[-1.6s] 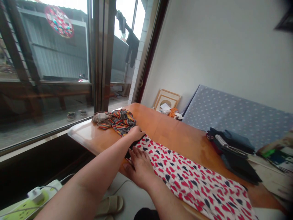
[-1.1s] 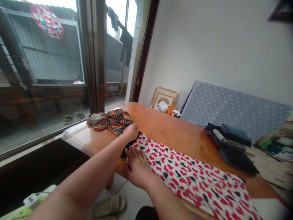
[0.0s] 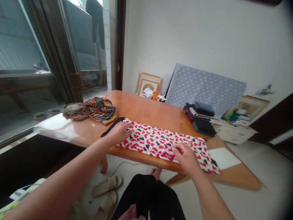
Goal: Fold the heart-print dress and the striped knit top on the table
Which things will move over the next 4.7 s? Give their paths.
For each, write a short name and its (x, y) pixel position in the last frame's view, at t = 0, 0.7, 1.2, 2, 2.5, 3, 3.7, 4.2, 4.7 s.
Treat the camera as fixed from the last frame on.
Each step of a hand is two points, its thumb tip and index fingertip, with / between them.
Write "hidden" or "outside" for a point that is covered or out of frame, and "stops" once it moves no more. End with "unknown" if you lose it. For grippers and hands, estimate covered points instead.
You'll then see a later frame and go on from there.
left hand: (133, 132)/(133, 129) (132, 144)/(133, 144) (132, 145)/(133, 142) (133, 142)/(131, 146) (136, 143)/(128, 146) (144, 137)/(139, 137) (187, 148)/(182, 140) stops
right hand: (174, 149)/(173, 149) (175, 151)/(174, 154) (175, 154)/(175, 159) (172, 152)/(172, 156) (166, 156)/(165, 156) (206, 157)/(201, 155) (217, 167)/(213, 167) (201, 144)/(200, 137) (228, 151)/(221, 149)

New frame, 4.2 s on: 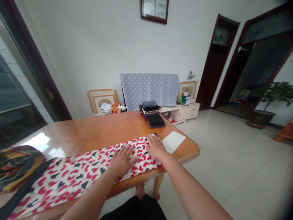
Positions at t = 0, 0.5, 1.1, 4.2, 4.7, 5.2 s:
heart-print dress with black trim: (103, 163) (103, 164) (102, 165) (105, 164) (108, 160) (110, 157)
left hand: (137, 159)/(133, 149) (138, 158)/(134, 149) (138, 159)/(134, 149) (38, 155)/(40, 157) (63, 135)/(62, 139) (71, 132)/(69, 134)
right hand: (148, 145)/(148, 138) (169, 139)/(166, 139) (171, 150)/(169, 152) (144, 126)/(144, 125) (141, 127)/(142, 125) (137, 123)/(139, 121)

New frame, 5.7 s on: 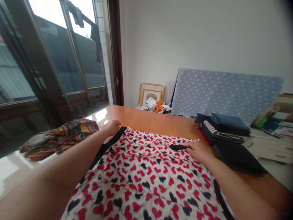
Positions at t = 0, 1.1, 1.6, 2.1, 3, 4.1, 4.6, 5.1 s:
heart-print dress with black trim: (149, 171) (150, 164) (150, 165) (151, 163) (153, 163) (154, 169) (152, 173) (151, 171)
left hand: (120, 127)/(121, 125) (128, 124)/(129, 121) (128, 128)/(126, 125) (132, 123)/(130, 120) (157, 129)/(159, 125) (168, 143)/(166, 147) (160, 138)/(161, 140) (138, 127)/(137, 128)
right hand: (188, 149)/(186, 148) (185, 132)/(185, 125) (182, 136)/(181, 131) (186, 133)/(185, 128) (195, 136)/(196, 131) (213, 156)/(206, 154) (200, 160)/(198, 159) (201, 159)/(198, 158)

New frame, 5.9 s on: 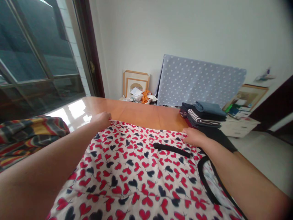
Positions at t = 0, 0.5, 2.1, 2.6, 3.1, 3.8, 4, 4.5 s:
heart-print dress with black trim: (136, 166) (131, 187) (135, 184) (136, 193) (138, 205) (137, 210) (135, 210) (137, 200)
left hand: (110, 123)/(110, 122) (95, 132)/(93, 131) (96, 157)/(103, 150) unknown
right hand: (185, 140)/(184, 136) (204, 158)/(202, 158) (201, 167)/(201, 155) (289, 213)/(266, 199) outside/(232, 211) (245, 219)/(240, 211) (245, 214)/(239, 204) (241, 208)/(235, 194)

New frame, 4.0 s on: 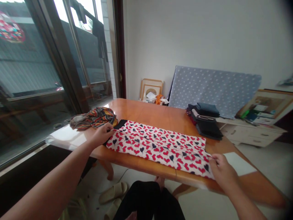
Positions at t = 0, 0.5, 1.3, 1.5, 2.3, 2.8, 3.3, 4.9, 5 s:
heart-print dress with black trim: (153, 146) (154, 146) (153, 145) (151, 147) (156, 138) (156, 137) (157, 139) (156, 145) (157, 144)
left hand: (115, 131)/(113, 131) (118, 131)/(115, 129) (106, 147)/(112, 144) (105, 147)/(107, 147) (115, 123)/(114, 125) (123, 122)/(121, 123) (124, 121)/(121, 120) (117, 125)/(112, 129) (118, 124)/(114, 125)
right hand: (211, 159)/(212, 158) (210, 158)/(211, 155) (213, 178)/(208, 172) (218, 180)/(213, 177) (213, 148)/(213, 150) (202, 142)/(201, 142) (202, 142)/(202, 143) (210, 146)/(209, 146) (215, 146)/(213, 146)

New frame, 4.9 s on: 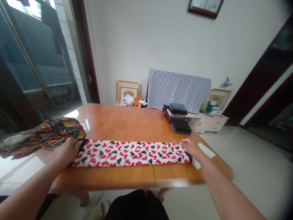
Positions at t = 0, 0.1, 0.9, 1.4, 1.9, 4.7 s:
left hand: (82, 140)/(75, 146) (83, 138)/(78, 140) (102, 148)/(102, 141) (99, 142)/(99, 143) (103, 151)/(105, 143) (109, 160)/(107, 149)
right hand: (183, 143)/(182, 143) (186, 142)/(185, 142) (175, 147)/(173, 145) (175, 146)/(175, 145) (162, 152)/(163, 143) unknown

